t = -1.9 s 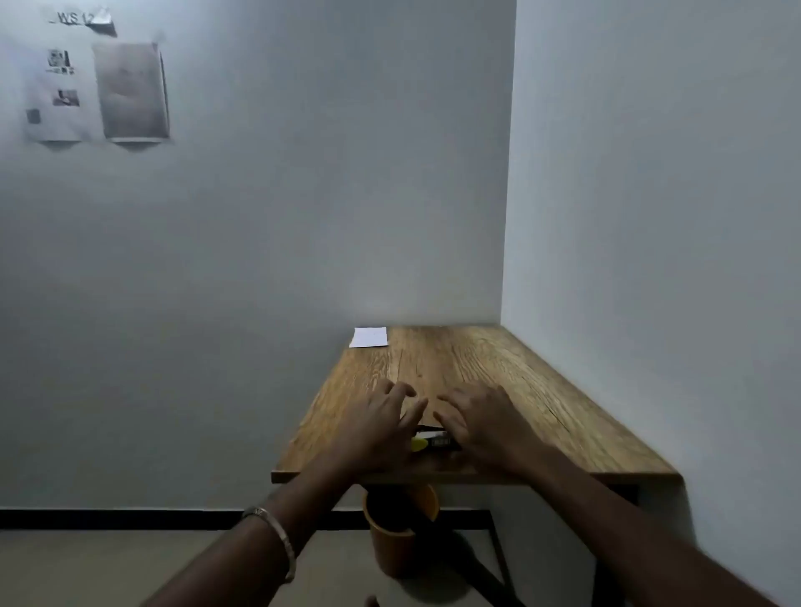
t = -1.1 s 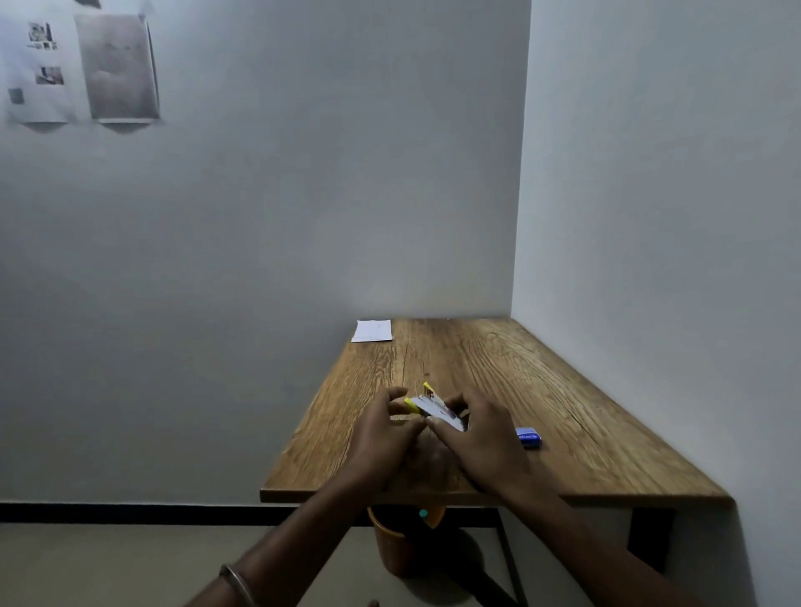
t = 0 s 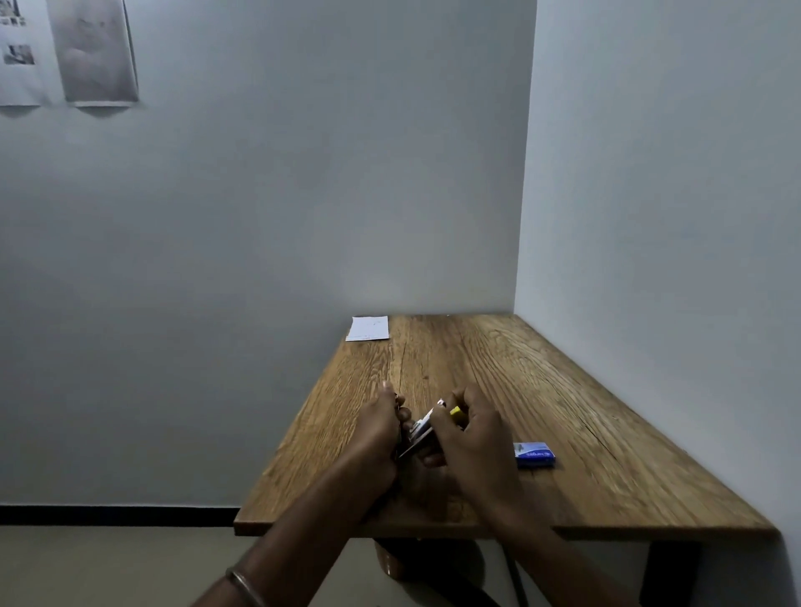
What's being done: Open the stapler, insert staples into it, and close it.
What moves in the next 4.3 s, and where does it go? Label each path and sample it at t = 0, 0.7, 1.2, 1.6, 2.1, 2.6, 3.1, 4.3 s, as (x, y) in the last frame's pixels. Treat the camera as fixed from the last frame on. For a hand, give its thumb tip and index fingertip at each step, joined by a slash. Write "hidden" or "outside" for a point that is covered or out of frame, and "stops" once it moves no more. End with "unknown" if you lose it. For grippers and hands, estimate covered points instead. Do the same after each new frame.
metal stapler with yellow tips: (417, 433) (417, 400) (402, 411) (400, 431) (405, 434) (445, 430) stops
left hand: (386, 381)/(411, 405) (406, 400)/(408, 404) (390, 406)/(376, 404) (382, 423)/(367, 412) (382, 432)/(377, 424) (442, 429)/(461, 421) (447, 434)/(454, 424) (434, 424)/(440, 416)
right hand: (433, 403)/(440, 411) (459, 404)/(471, 388) (449, 417)/(446, 401) (445, 417)/(441, 412) (444, 431)/(441, 423) (461, 431)/(453, 418) (467, 433)/(456, 421) (463, 428)/(457, 420)

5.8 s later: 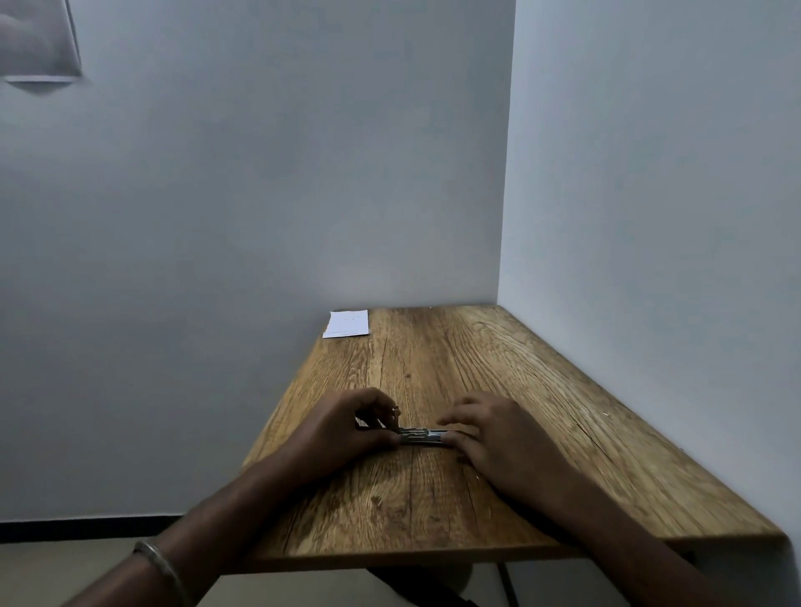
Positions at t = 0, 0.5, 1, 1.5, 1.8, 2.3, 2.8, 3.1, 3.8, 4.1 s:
metal stapler with yellow tips: (409, 436) (400, 432) (396, 433) (396, 432) (397, 424) (414, 395) (419, 393) (421, 392) (428, 398) (431, 395)
left hand: (396, 438)/(397, 413) (396, 438)/(396, 408) (396, 440)/(394, 426) (396, 439)/(396, 423) (393, 429)/(393, 419) (393, 401)/(400, 403) (402, 391)/(408, 392) (402, 387)/(405, 391) (410, 386)/(413, 392) (409, 395)/(422, 392)
right hand: (440, 432)/(433, 414) (435, 432)/(427, 406) (433, 433)/(417, 420) (421, 425)/(404, 407) (445, 396)/(438, 384) (456, 386)/(420, 391) (453, 395)/(421, 391) (453, 392)/(422, 390) (453, 402)/(425, 395) (459, 392)/(432, 382)

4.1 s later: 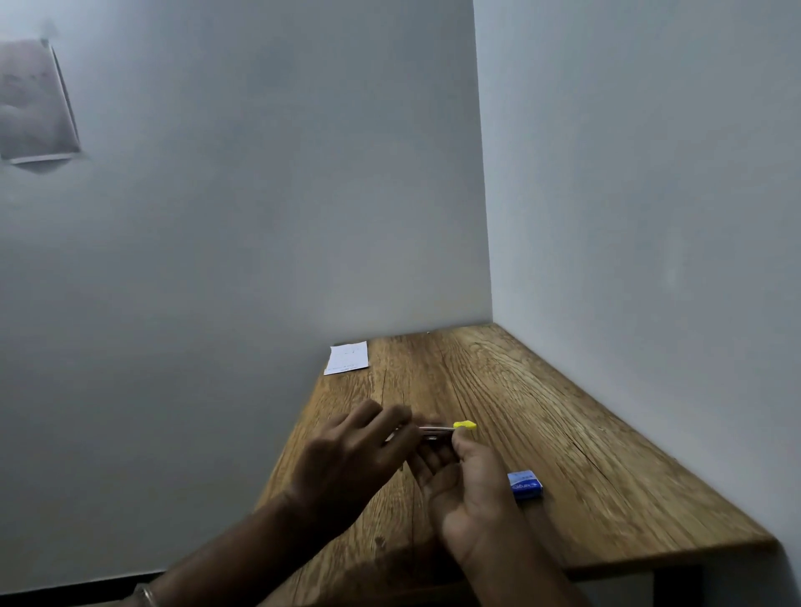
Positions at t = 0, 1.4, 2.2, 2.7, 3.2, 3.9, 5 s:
metal stapler with yellow tips: (423, 432) (418, 414) (390, 426) (395, 449) (404, 456) (409, 460) (391, 474)
small blue staple box: (523, 484) (523, 484) (523, 484) (523, 484) (523, 484) (523, 484) (501, 491)
left hand: (402, 435)/(413, 431) (392, 416)/(403, 414) (398, 438)/(395, 426) (396, 462)/(391, 447) (403, 467)/(401, 451) (407, 461)/(409, 447) (452, 477)/(461, 498)
right hand: (451, 426)/(423, 419) (420, 433)/(410, 420) (454, 469)/(434, 433) (525, 409)/(500, 412) (512, 443)/(484, 423) (530, 429)/(504, 401) (503, 499)/(493, 467)

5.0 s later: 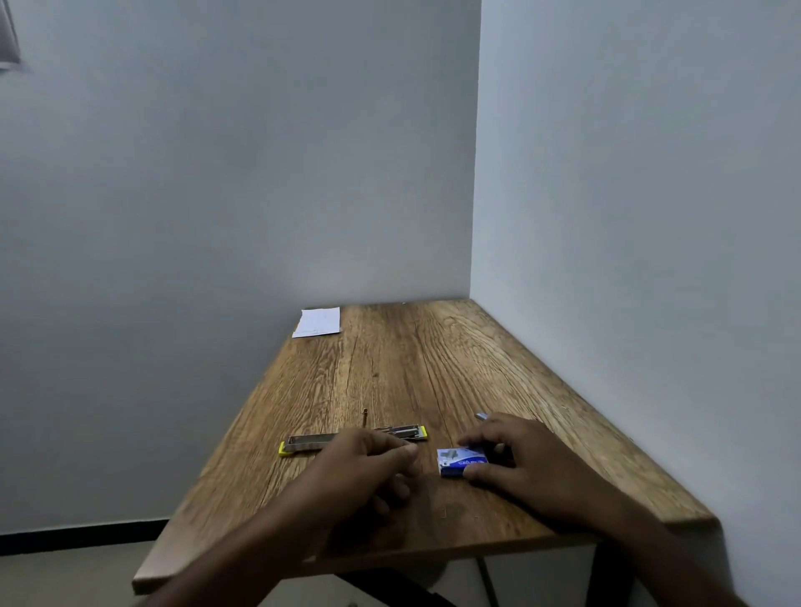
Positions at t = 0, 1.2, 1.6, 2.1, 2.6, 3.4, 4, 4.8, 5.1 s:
left hand: (415, 445)/(422, 466) (436, 477)/(431, 433) (439, 466)/(445, 438) (442, 468)/(446, 439) (441, 467)/(443, 439) (442, 468)/(443, 440) (442, 470)/(442, 444) (458, 443)/(456, 423) (470, 435)/(473, 425)
right hand: (463, 469)/(456, 438) (481, 468)/(476, 443) (492, 463)/(489, 448) (470, 456)/(462, 450) (484, 456)/(472, 448) (491, 446)/(478, 433) (491, 442)/(477, 429) (483, 436)/(470, 423) (477, 437)/(466, 425)

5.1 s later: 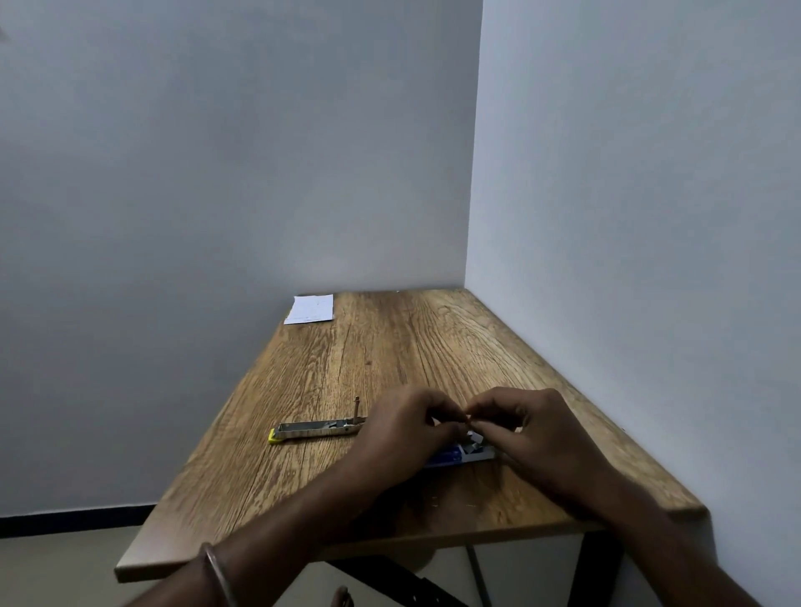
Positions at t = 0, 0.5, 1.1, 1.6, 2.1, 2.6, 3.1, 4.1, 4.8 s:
short silver staple strip: (472, 432) (470, 426) (455, 408) (415, 395) (382, 411) (371, 415) (366, 420) hidden hidden
left hand: (464, 423)/(467, 412) (465, 427)/(470, 403) (459, 405)/(465, 377) (331, 375)/(325, 366) (356, 404)/(353, 387) (354, 418)/(356, 405) stops
right hand: (471, 425)/(461, 413) (477, 422)/(465, 409) (466, 402)/(456, 404) (422, 398)/(412, 385) (385, 413)/(378, 398) (376, 418)/(368, 395) (375, 421)/(365, 410) (376, 431)/(363, 417) (417, 420)/(403, 414)

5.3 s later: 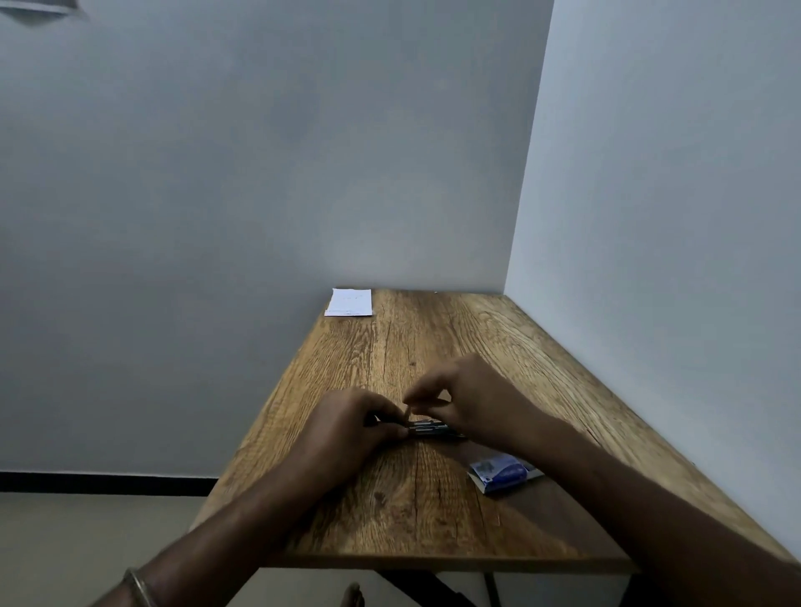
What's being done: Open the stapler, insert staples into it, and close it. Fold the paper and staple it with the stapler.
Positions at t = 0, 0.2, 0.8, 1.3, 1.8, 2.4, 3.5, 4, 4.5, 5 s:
metal stapler with yellow tips: (413, 429) (412, 428) (405, 427) (392, 427) (398, 419) (406, 404) (456, 370) (476, 359) (490, 394) (480, 417)
left hand: (403, 429)/(409, 414) (402, 430)/(408, 416) (404, 435)/(403, 410) (342, 440)/(339, 412) (359, 392)/(353, 386) (417, 378)/(400, 378) (376, 360)/(390, 400) (378, 359)/(390, 402) stops
right hand: (414, 408)/(403, 396) (430, 417)/(425, 410) (453, 429)/(434, 393) (463, 433)/(453, 401) (456, 398)/(452, 381) (427, 357)/(416, 363) (458, 349)/(443, 340) (487, 335)/(451, 326) (483, 417)/(468, 356) (478, 439)/(459, 374)

